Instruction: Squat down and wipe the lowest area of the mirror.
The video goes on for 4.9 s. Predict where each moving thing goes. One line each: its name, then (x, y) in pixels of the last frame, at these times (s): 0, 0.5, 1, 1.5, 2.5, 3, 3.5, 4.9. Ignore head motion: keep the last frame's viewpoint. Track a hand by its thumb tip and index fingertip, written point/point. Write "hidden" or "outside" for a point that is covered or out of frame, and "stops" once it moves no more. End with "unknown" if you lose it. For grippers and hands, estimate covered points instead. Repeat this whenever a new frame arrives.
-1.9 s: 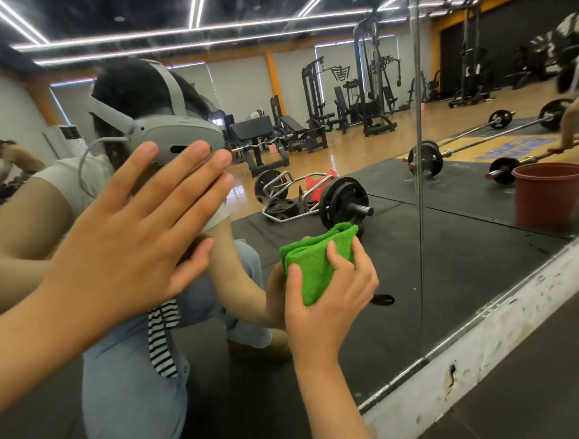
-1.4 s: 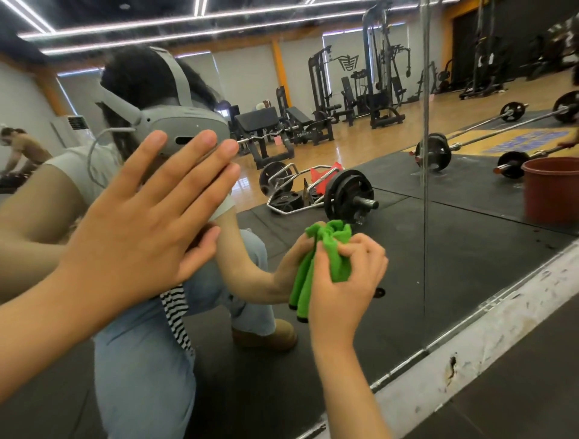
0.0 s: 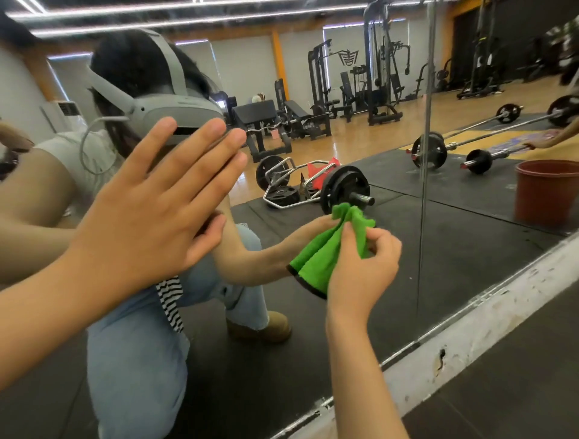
green cleaning cloth: (335, 252) (356, 234) (330, 260) (335, 275) (319, 354) (323, 347) (326, 341) (297, 254)
right hand: (347, 224)/(353, 233) (372, 208)/(377, 220) (330, 247)/(336, 244) (310, 272)/(367, 254) (313, 348)/(348, 338) unknown

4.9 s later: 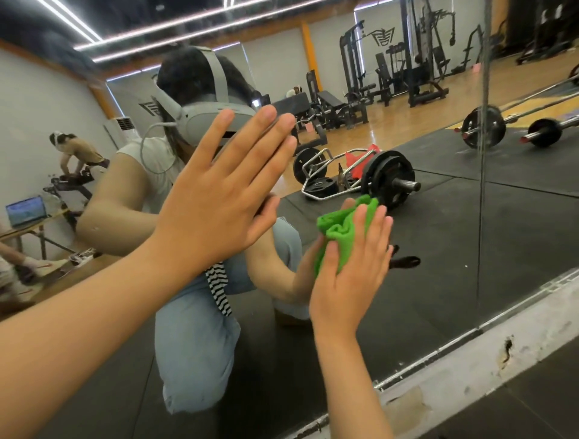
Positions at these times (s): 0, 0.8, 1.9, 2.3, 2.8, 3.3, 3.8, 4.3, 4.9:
green cleaning cloth: (346, 234) (329, 204) (330, 205) (343, 154) (304, 137) (276, 67) (313, 44) (210, 100) (215, 33)
left hand: (274, 182)/(285, 123) (277, 179)/(285, 122) (266, 163)/(250, 90) (264, 162)/(250, 87) (261, 159)/(248, 89) (268, 161)/(247, 90) (252, 163)/(248, 90) (145, 98)/(133, 10) (138, 95)/(132, 8)
right hand: (335, 238)/(371, 207) (317, 212)/(345, 171) (322, 212)/(358, 164) (333, 165)/(365, 112) (301, 155)/(317, 92) (276, 89)/(275, 7) (314, 56)/outside (215, 128)/(197, 60) (209, 47)/outside

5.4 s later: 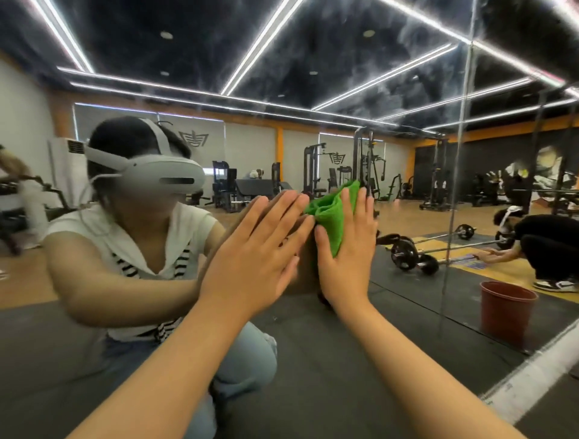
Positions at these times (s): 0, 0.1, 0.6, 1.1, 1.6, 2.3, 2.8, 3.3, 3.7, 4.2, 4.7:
green cleaning cloth: (334, 215) (353, 200) (372, 216) (344, 249) (326, 189) (316, 171) (305, 214) (315, 244) (316, 257) (333, 273) (312, 314)
left hand: (296, 248)/(306, 205) (295, 248)/(306, 205) (290, 247)/(306, 207) (288, 248)/(304, 206) (291, 248)/(305, 206) (281, 229)/(264, 175) stops
right hand: (319, 223)/(350, 188) (344, 202)/(367, 170) (366, 221)/(390, 192) (332, 255)/(354, 224) (315, 197)/(331, 160) (307, 182)/(327, 146) (299, 230)/(316, 189) (316, 257)/(327, 218) (316, 273)/(328, 236) (329, 289)/(346, 251) (303, 333)/(328, 291)

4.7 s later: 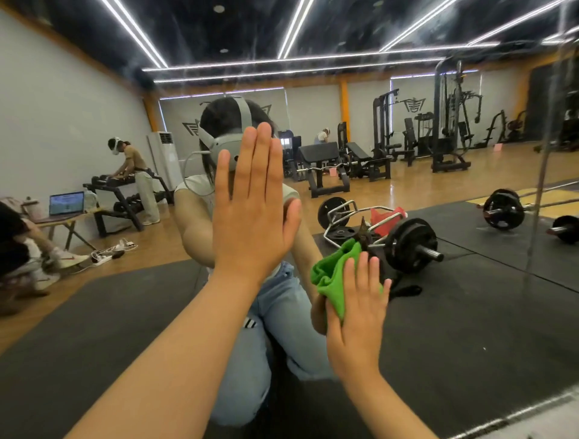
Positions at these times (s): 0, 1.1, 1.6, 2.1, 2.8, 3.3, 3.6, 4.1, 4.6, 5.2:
green cleaning cloth: (340, 276) (378, 291) (368, 334) (385, 354) (377, 392) (372, 419) (355, 438) (392, 438) outside outside
left hand: (294, 191)/(269, 131) (287, 292)/(306, 247) stops
right hand: (333, 294)/(356, 252) (371, 309)/(392, 269) (358, 345)/(390, 317) (374, 355)/(413, 347) (365, 390)/(401, 388) (369, 414)/(403, 415) (351, 434)/outside (391, 432)/outside outside outside

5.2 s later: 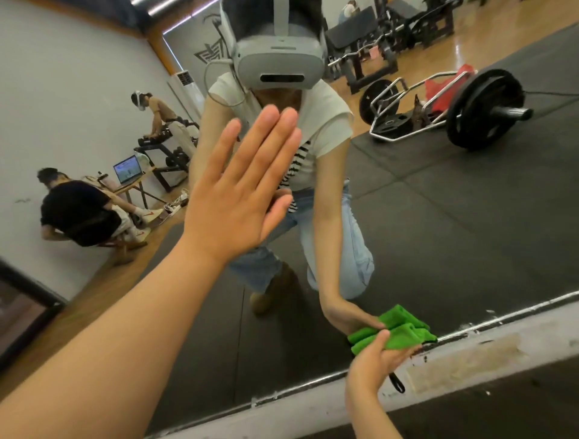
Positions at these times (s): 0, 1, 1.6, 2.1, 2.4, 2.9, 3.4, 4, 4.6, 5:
green cleaning cloth: (396, 335) (403, 336) (362, 324) (381, 320) (361, 307) (372, 272) (337, 260) (316, 265) (327, 265) (325, 251)
left hand: (290, 182)/(291, 120) (322, 226)/(293, 137) (321, 224)/(296, 137) (323, 224)/(302, 138) (323, 223)/(299, 136) (319, 212)/(301, 137) (334, 263)/(334, 218) (312, 240)/(322, 223) (330, 298)/(356, 258) (335, 289)/(366, 254)
right hand: (387, 331)/(421, 339) (397, 328)/(414, 323) (349, 325)/(387, 314) (374, 324)/(412, 317) (348, 310)/(386, 294) (361, 277)/(401, 257) (312, 265)/(355, 245) (291, 274)/(339, 250) (353, 307)/(388, 291) (348, 314)/(389, 299)

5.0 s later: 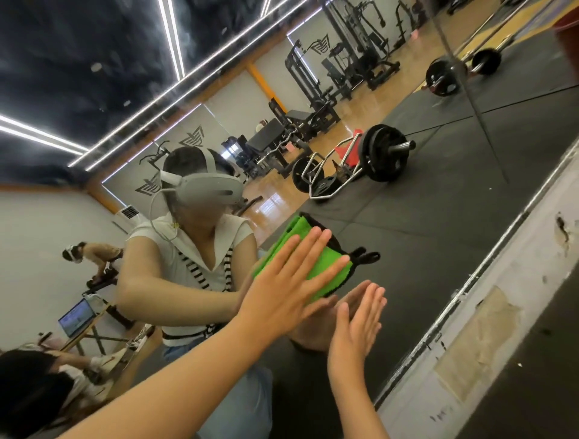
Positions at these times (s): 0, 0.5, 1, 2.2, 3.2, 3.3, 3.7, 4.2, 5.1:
green cleaning cloth: (303, 258) (283, 193) (276, 170) (235, 172) (219, 151) (199, 128) (197, 141) (240, 223) (296, 289)
left hand: (327, 292)/(336, 242) (299, 225)/(307, 177) (299, 210)/(301, 154) (247, 204)/(254, 155) (238, 191)/(230, 128) (215, 159)/(202, 94) (214, 175)/(197, 110) (256, 250)/(244, 197) (310, 315)/(309, 266)
right hand: (347, 306)/(376, 284) (338, 297)/(374, 284) (339, 298)/(372, 288) (338, 298)/(373, 287) (339, 298)/(373, 289) (339, 298)/(374, 288) (339, 298)/(374, 288) (339, 297)/(375, 286) (344, 304)/(375, 282)

